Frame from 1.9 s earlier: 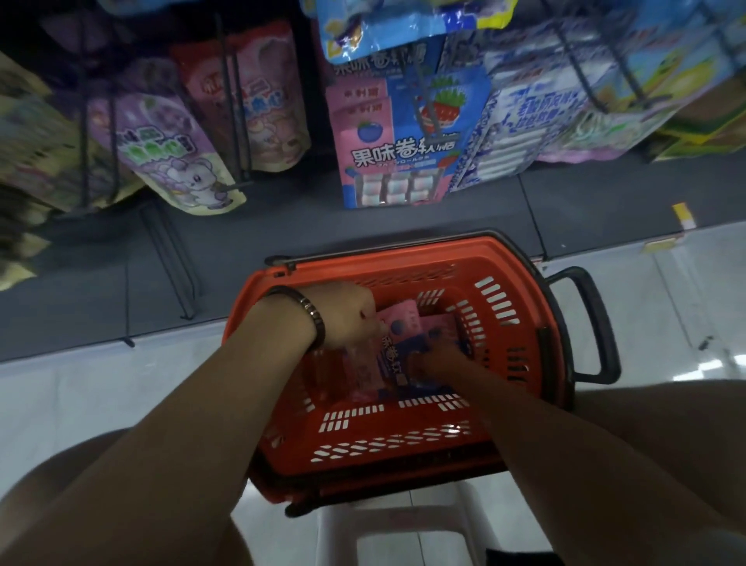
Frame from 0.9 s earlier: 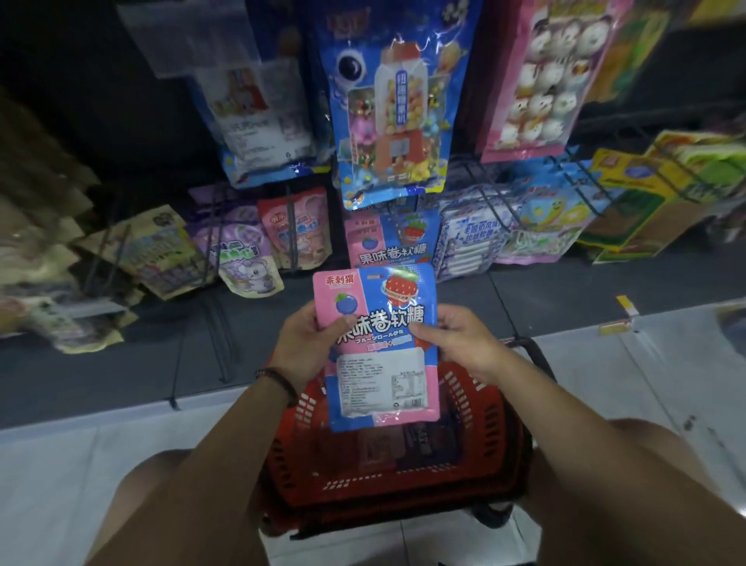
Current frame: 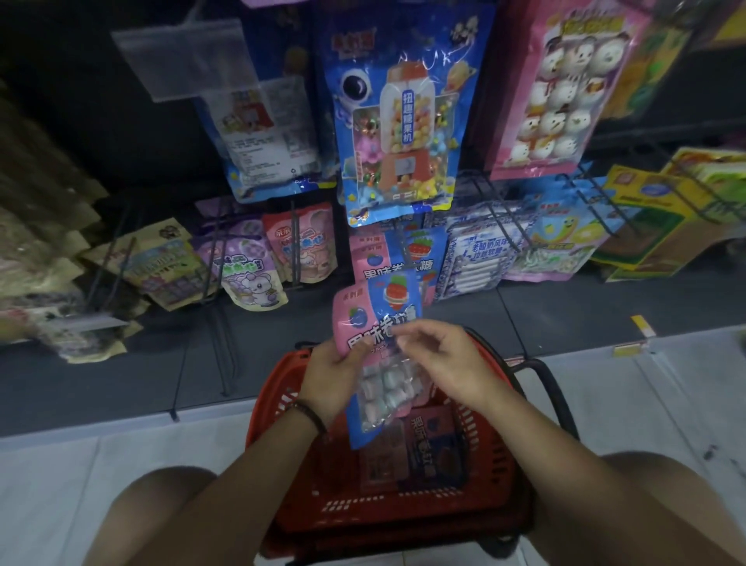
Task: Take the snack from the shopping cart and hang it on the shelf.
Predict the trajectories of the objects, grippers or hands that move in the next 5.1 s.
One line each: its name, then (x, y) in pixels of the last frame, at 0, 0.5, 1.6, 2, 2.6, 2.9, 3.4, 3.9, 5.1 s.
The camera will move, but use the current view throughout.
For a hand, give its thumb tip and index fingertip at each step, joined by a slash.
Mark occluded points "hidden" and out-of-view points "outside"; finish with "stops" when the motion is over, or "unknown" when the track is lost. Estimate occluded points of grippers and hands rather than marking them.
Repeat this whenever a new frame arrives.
pink and blue gummy roll pack: (385, 356) (384, 348) (407, 284) (404, 280) (399, 266) stops
pink and blue gummy roll pack: (413, 450) (413, 450) (413, 450) (413, 450) (413, 450) (413, 450) (413, 447) (411, 451) (403, 367)
left hand: (367, 340)/(372, 333) (356, 320)/(361, 309) (377, 272)/(384, 272) (377, 253)/(377, 259) (387, 333)/(376, 340) (382, 397)/(380, 400) (386, 387)/(381, 382) (389, 389)/(381, 387) (361, 357)/(373, 353)
right hand: (400, 341)/(392, 331) (427, 309)/(425, 305) (435, 257)/(436, 267) (433, 253)/(437, 253) (413, 357)/(425, 363) (432, 419)/(442, 417) (435, 421)/(433, 406) (431, 418)/(429, 392) (440, 332)/(445, 321)

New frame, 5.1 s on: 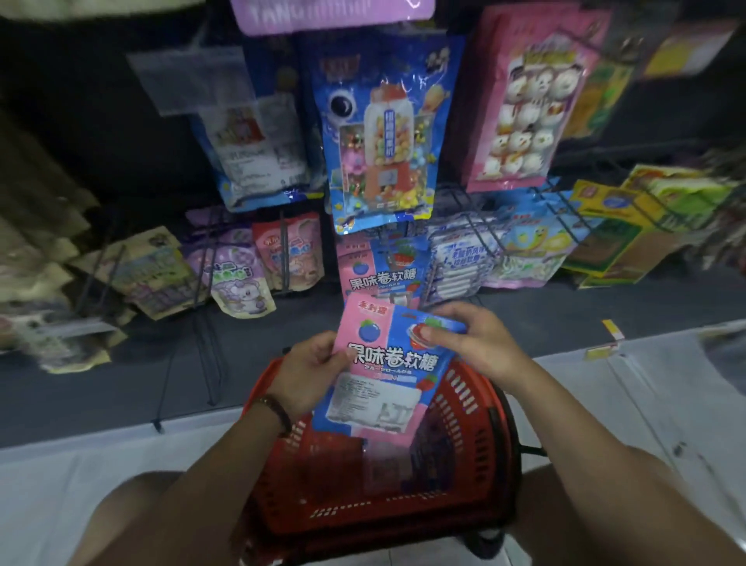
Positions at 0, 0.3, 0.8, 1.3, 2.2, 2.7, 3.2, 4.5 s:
pink and blue gummy roll pack: (388, 369) (388, 364) (391, 365) (385, 377) (401, 288) (400, 269) (401, 264) (395, 253)
pink and blue gummy roll pack: (406, 464) (406, 464) (406, 464) (406, 464) (406, 464) (406, 464) (406, 464) (412, 450)
left hand: (349, 356)/(359, 351) (340, 350)/(349, 347) (403, 374)/(378, 343) (359, 348)/(363, 337) (370, 297)/(375, 305) (367, 271)/(374, 282) (362, 265)/(368, 281) (377, 391)/(377, 396)
right hand: (422, 330)/(427, 320) (412, 356)/(405, 350) (386, 357)/(383, 355) (415, 329)/(420, 318) (420, 279)/(419, 289) (416, 263)/(417, 271) (411, 267)/(421, 265) unknown

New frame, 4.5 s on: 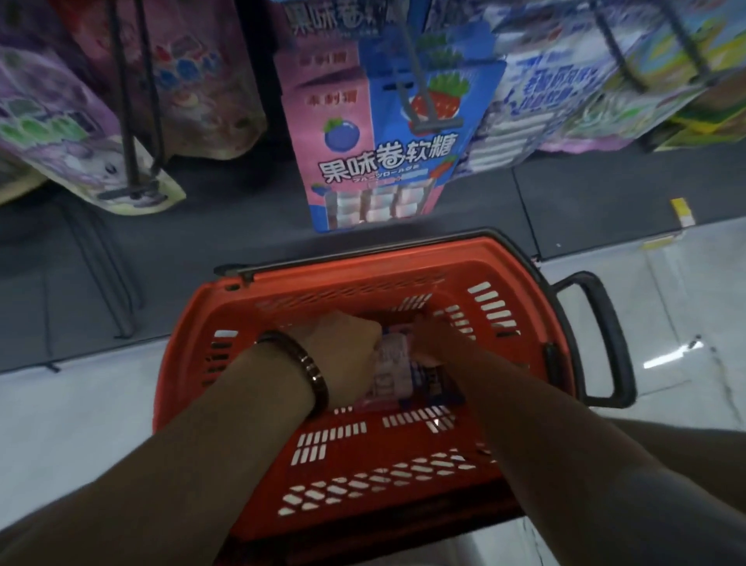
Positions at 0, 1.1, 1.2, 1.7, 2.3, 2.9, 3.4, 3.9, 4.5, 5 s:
pink and blue gummy roll pack: (408, 368) (394, 338) (391, 317) (383, 276) (381, 313) (359, 299) (383, 237) (402, 184) (400, 170) (395, 160)
left hand: (376, 348)/(374, 349) (405, 353)/(371, 348) (397, 344)/(377, 336) (343, 309)/(360, 300) (443, 363)/(388, 277) (326, 322)/(318, 274) (341, 280)/(345, 254) (351, 181)/(358, 182) (370, 135)/(365, 154) (351, 108)/(327, 130)

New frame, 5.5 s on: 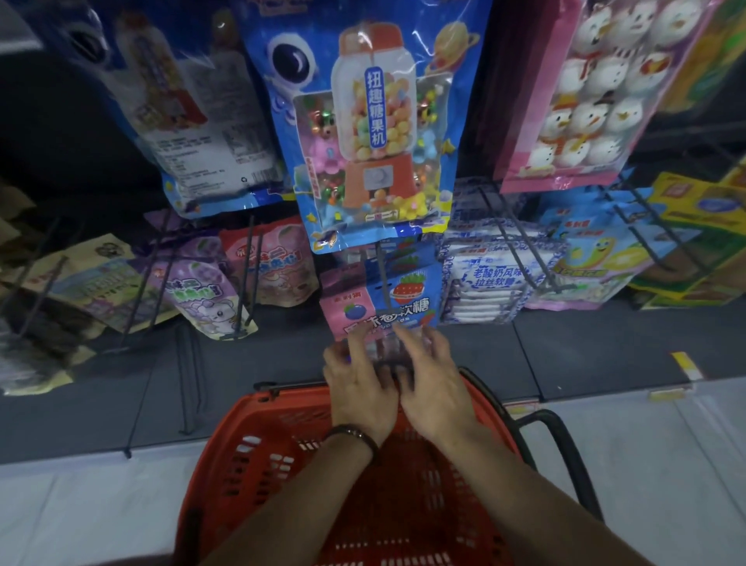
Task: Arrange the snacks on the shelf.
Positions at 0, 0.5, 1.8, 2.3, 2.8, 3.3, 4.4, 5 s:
pink and blue gummy roll pack: (385, 312) (378, 276) stops
white and blue yogurt candy packs: (493, 275) (493, 275) (498, 263) (490, 242) (484, 258) stops
blue gumball machine candy bag: (371, 114) (371, 114) (371, 114) (371, 114) (371, 114) (371, 114) (352, 74) hidden
left hand: (379, 377)/(368, 327) (382, 334)/(365, 280) (476, 347)/(479, 277) (467, 318)/(462, 252) (482, 368)/(479, 356) (395, 338)/(419, 282) (289, 218)/(323, 118) unknown
right hand: (402, 367)/(397, 320) (398, 322)/(391, 271) (504, 314)/(509, 272) (488, 289)/(499, 251) (484, 356)/(492, 317) (490, 330)/(446, 244) (467, 194)/(366, 90) unknown

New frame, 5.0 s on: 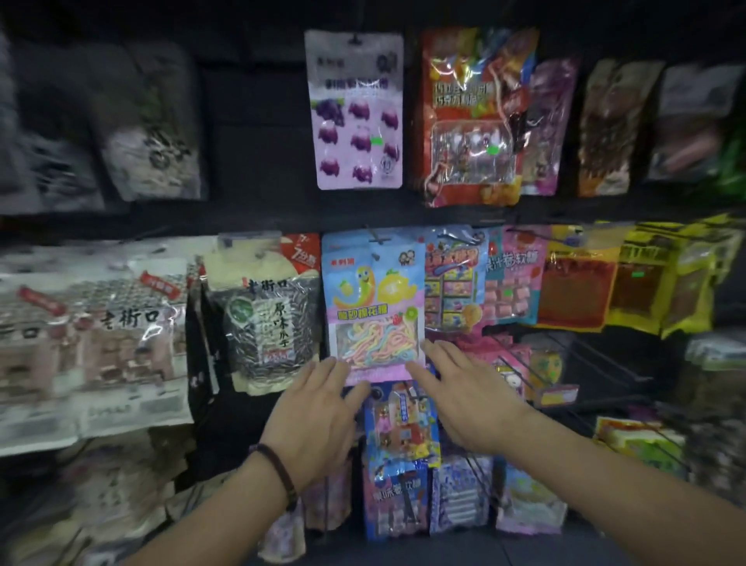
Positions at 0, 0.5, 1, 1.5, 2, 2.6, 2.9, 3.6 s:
cream sunflower seed bag: (266, 315) (266, 315) (266, 315) (266, 315) (269, 308) (275, 297) (273, 297) (261, 296)
left hand: (344, 434)/(354, 392) (349, 362)/(362, 310) (349, 349)/(356, 297) (339, 355)/(350, 304) (267, 387)/(258, 317) (274, 351)/(266, 293) (275, 359)/(264, 297) (139, 362)/(109, 312)
right hand: (444, 401)/(408, 354) (424, 354)/(386, 301) (402, 345)/(378, 292) (382, 340)/(363, 294) (296, 374)/(273, 313) (290, 348)/(279, 289) (294, 350)/(279, 295) (157, 354)/(154, 297)

